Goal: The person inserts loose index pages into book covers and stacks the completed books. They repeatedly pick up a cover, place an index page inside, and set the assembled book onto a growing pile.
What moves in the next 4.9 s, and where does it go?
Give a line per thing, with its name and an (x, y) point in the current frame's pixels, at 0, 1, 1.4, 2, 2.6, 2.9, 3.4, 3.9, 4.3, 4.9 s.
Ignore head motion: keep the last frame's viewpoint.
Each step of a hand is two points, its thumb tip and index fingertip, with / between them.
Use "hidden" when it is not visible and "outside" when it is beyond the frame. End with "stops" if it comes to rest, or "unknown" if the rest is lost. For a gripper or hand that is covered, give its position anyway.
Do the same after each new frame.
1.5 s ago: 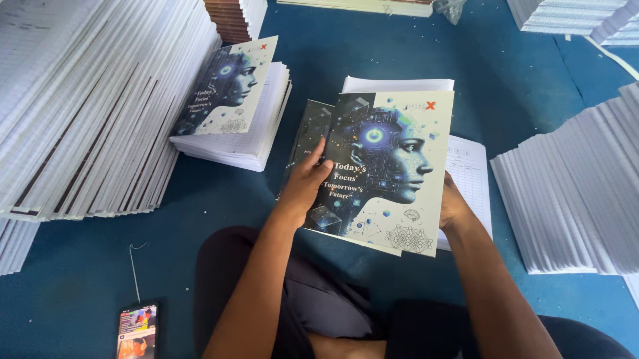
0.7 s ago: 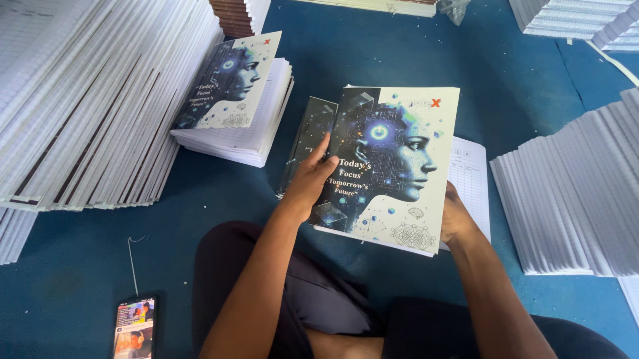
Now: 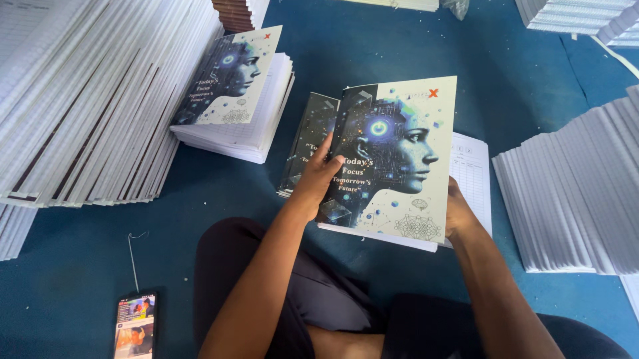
assembled notebook with blue robot-face cover: (387, 162) (390, 163) (386, 165) (370, 157) (311, 65) (268, 43) (234, 64) (227, 77) stops
left hand: (345, 158)/(336, 132) (349, 162)/(353, 162) (347, 162)/(351, 161) (324, 153)/(328, 154) (228, 134)/(220, 101) (243, 141)/(238, 124) (240, 135)/(233, 118) (229, 135)/(237, 132) (222, 121)/(231, 130) (222, 118)/(231, 131)
right hand: (418, 181)/(417, 170) (425, 178)/(422, 164) (451, 166)/(429, 165) (408, 173)/(404, 152) (353, 85)/(347, 67) (308, 61)/(306, 49) (262, 73)/(262, 64) (253, 86)/(255, 78) (249, 85)/(253, 81) (254, 95)/(283, 64)

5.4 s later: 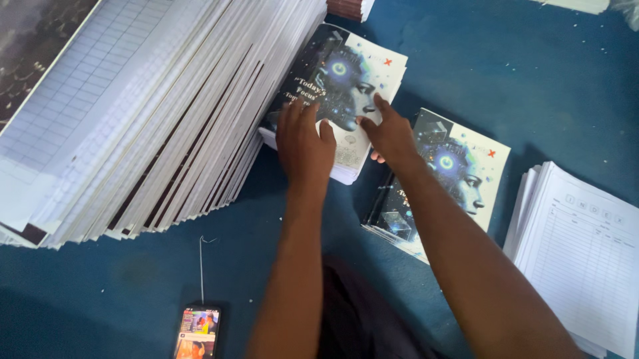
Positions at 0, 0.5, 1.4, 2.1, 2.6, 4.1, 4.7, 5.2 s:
folded white index sheet: (579, 257) (579, 257) (579, 257) (579, 257) (579, 257) (577, 254) (570, 237) (541, 244)
left hand: (324, 120)/(316, 101) (331, 126)/(329, 98) (333, 124)/(330, 91) (438, 158)/(443, 138) (519, 281)/(523, 266) (504, 301)/(532, 297) (543, 276)/(510, 234) (507, 256)/(494, 221)
right hand: (358, 120)/(377, 95) (360, 120)/(378, 94) (376, 115)/(406, 81) (495, 198)/(526, 166) (583, 307)/(610, 300) (625, 310)/(610, 302) (558, 298)/(569, 303) (556, 300)/(547, 296)

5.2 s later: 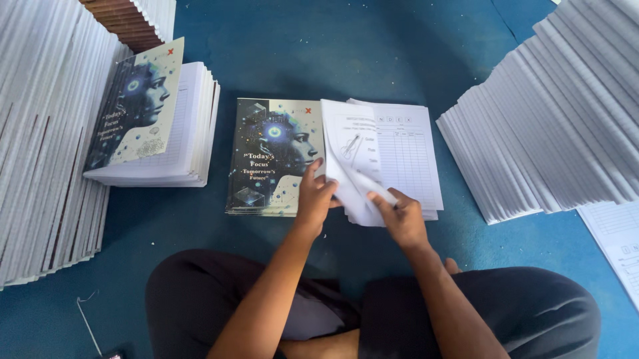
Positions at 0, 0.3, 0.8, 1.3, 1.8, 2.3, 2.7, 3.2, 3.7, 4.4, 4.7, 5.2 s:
folded white index sheet: (354, 162) (365, 152) (362, 165) (362, 163) (374, 169) (393, 174) (393, 174) (393, 174) (393, 174) (393, 174) (393, 174) (344, 164)
bundle of white ruled pages: hidden hidden hidden hidden outside outside outside outside outside (447, 118) (415, 152) (420, 152)
left hand: (335, 182)/(322, 161) (306, 171)/(302, 151) (285, 175)/(274, 157) (289, 172)/(282, 162) (297, 174)/(296, 164) (370, 177)/(375, 163) (483, 154)/(486, 138) (630, 73)/(606, 86) (565, 78)/(561, 87) (404, 110)/(415, 105) (368, 143)/(373, 139) (311, 182)/(275, 172)
right hand: (370, 197)/(373, 198) (426, 168)/(418, 185) (452, 182)/(435, 193) (446, 181)/(473, 173) (564, 125)/(596, 118) outside outside outside (581, 133)/(593, 122) (490, 141)/(461, 148) (444, 166)/(440, 154) (443, 160)/(447, 151)

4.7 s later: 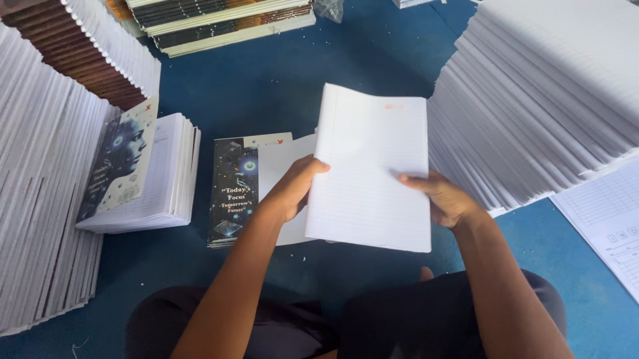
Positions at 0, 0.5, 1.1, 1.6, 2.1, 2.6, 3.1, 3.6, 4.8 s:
folded white index sheet: (285, 175) (315, 188) (315, 190) (324, 180) (361, 188) (353, 188) (347, 188) (344, 194) (342, 198)
bundle of white ruled pages: (371, 170) (382, 169) (376, 177) (378, 180) (399, 176) (357, 185) (350, 186) (347, 191) (344, 198)
left hand: (326, 167)/(336, 162) (288, 207)/(255, 201) (270, 212)/(248, 190) (314, 189)/(326, 190) (328, 210)/(325, 195) (307, 188)/(320, 184) (306, 189)/(318, 187) (309, 192)/(319, 190) (304, 190)/(314, 187)
right hand: (397, 180)/(401, 169) (402, 174)/(409, 165) (398, 182)/(405, 172) (398, 183)/(404, 172) (395, 184)/(397, 178) (385, 183)/(382, 175) (378, 187)/(376, 176) (375, 197)/(375, 183) (371, 204)/(374, 191)

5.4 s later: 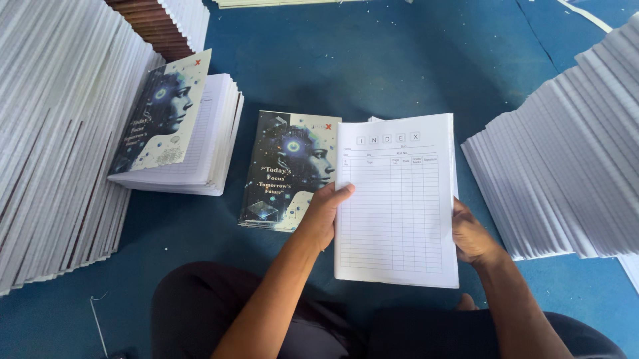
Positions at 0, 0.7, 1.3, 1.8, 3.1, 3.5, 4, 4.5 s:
folded white index sheet: (395, 201) (392, 203) (389, 198) (389, 197) (428, 190) (428, 191) (424, 191) (414, 187)
bundle of white ruled pages: (396, 201) (393, 203) (390, 198) (390, 198) (429, 190) (429, 191) (425, 191) (415, 187)
left hand: (352, 186)/(362, 184) (357, 192)/(364, 188) (353, 184)/(366, 178) (353, 188)/(360, 184) (302, 218)/(302, 214) (294, 204)/(285, 205) (284, 193)/(285, 202) (285, 189)/(281, 198)
right hand: (423, 208)/(428, 191) (425, 207)/(424, 195) (441, 184)/(418, 190) (412, 215)/(415, 200) (443, 203)/(449, 186) (442, 205)/(450, 188) (438, 205)/(449, 190) (428, 201)/(436, 188)

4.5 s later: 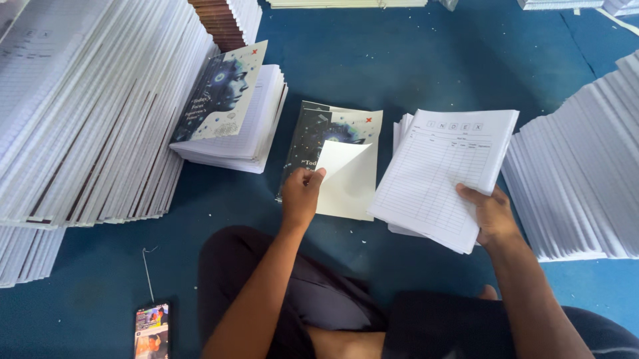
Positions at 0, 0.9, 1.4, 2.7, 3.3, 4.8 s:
folded white index sheet: (446, 177) (403, 130) (358, 91) hidden hidden hidden
bundle of white ruled pages: (447, 177) (404, 133) (359, 89) hidden hidden hidden
folded blue robot-face book cover: (332, 162) (341, 160) (345, 171) (348, 169) (351, 163) (342, 145)
left hand: (322, 171)/(317, 179) (333, 186)/(322, 177) (301, 160)/(293, 139) (301, 156)/(296, 135) (311, 161)/(305, 140) (210, 138)/(210, 141)
right hand: (460, 190)/(467, 180) (379, 161)/(376, 155) (384, 168)/(382, 161) (382, 180)/(379, 172) (392, 176)/(390, 167) (377, 152)/(370, 143)

